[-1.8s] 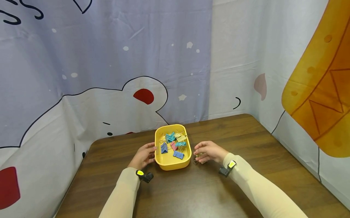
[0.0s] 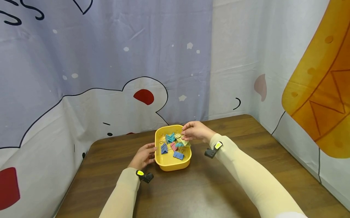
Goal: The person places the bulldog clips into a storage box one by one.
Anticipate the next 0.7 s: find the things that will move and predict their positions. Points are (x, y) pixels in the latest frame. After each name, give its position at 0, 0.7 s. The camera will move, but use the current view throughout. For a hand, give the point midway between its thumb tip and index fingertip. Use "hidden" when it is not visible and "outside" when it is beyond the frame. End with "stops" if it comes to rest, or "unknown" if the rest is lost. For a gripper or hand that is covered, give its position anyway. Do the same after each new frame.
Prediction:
right hand: (182, 132) (173, 130)

